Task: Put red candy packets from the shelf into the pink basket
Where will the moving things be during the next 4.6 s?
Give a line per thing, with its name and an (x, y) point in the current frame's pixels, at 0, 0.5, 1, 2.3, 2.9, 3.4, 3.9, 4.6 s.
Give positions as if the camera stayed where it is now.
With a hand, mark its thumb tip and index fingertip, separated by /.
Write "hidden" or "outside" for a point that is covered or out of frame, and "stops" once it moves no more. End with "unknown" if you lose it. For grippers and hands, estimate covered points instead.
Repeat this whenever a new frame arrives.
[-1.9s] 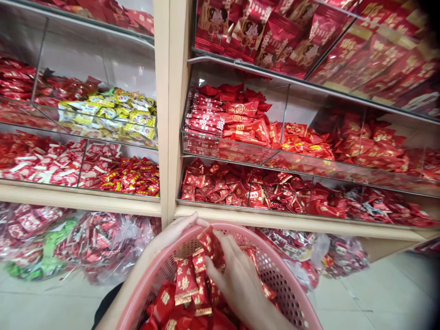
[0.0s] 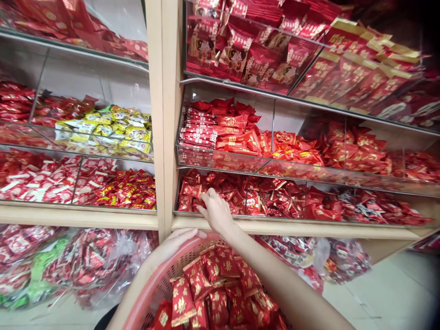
red and gold candy packet: hidden hidden (223, 234) (221, 286) (221, 293) (221, 302) (224, 308) (223, 304)
right hand: (200, 207)/(202, 202) (209, 195)/(208, 196) (235, 248)/(229, 246) (235, 329)/(229, 320) outside/(228, 326) outside/(227, 328) (222, 251)/(217, 244) (196, 194)/(188, 185)

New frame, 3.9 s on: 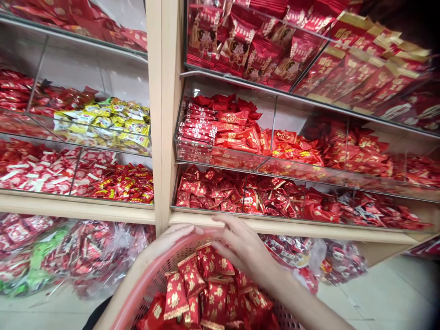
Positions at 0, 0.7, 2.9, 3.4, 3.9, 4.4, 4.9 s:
right hand: (216, 245)/(212, 239) (193, 189)/(186, 180) (241, 284)/(242, 278) (240, 284)/(243, 269) (242, 285)/(246, 270) (235, 217)/(232, 214) (222, 199)/(221, 203)

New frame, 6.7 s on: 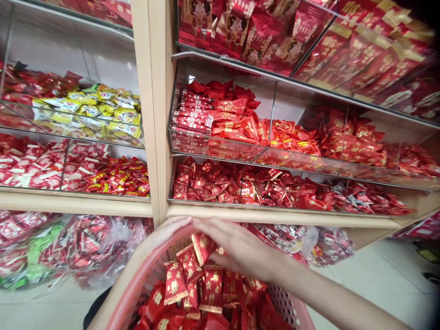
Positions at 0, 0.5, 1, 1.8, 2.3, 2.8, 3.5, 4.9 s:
pink plastic basket: hidden (207, 287) (208, 290) (210, 276) (210, 272) (211, 272) (211, 273) hidden
red and gold candy packet: hidden hidden (214, 292) (213, 285) (213, 283) (214, 283) (213, 283) hidden
red and gold candy packet: (203, 247) (194, 273) (196, 291) (195, 286) (194, 284) (194, 284) (195, 284) hidden
right hand: (212, 251)/(195, 227) (192, 309)/(189, 302) (213, 266)/(195, 258) (222, 176)/(220, 173) (207, 171)/(214, 169) (210, 178)/(211, 174) (203, 190)/(201, 193) (213, 253)/(221, 264)

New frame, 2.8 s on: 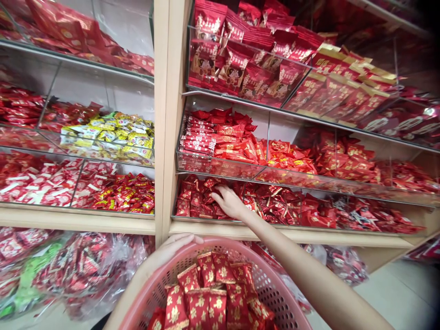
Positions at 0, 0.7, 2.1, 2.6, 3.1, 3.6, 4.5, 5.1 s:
pink plastic basket: (215, 296) (215, 297) hidden hidden (214, 306) stops
red and gold candy packet: hidden hidden hidden hidden hidden hidden (208, 232) (208, 246)
right hand: (213, 194)/(214, 191) (206, 207)/(205, 210) (217, 273)/(226, 287) (212, 278)/(219, 290) (225, 228)/(232, 242) (215, 195)/(212, 198) (214, 226)/(216, 230) (218, 249)/(218, 254)

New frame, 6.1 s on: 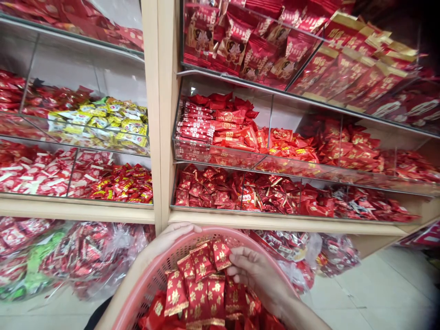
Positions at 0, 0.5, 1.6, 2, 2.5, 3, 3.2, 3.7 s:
red and gold candy packet: (221, 254) (216, 254) (216, 253) (217, 254) (215, 254) (212, 254) (213, 254) hidden
red and gold candy packet: hidden hidden hidden hidden (219, 236) (223, 247) (227, 245) (218, 254)
right hand: (230, 255)/(232, 256) (225, 255)/(226, 254) (224, 186)/(225, 188) (219, 192)/(218, 197) (232, 243)/(228, 239) (236, 266)/(229, 258) (239, 261)/(232, 254) (250, 267)/(246, 260)

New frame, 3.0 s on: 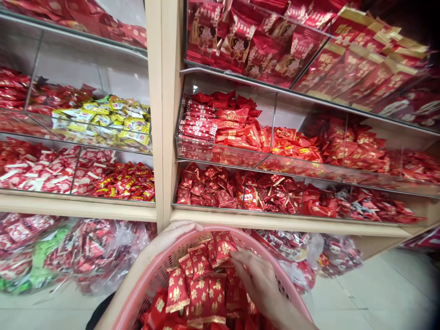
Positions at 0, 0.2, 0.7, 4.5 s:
right hand: (238, 265)/(230, 257) (240, 260)/(233, 253) (251, 266)/(247, 260) (233, 302)/(238, 306)

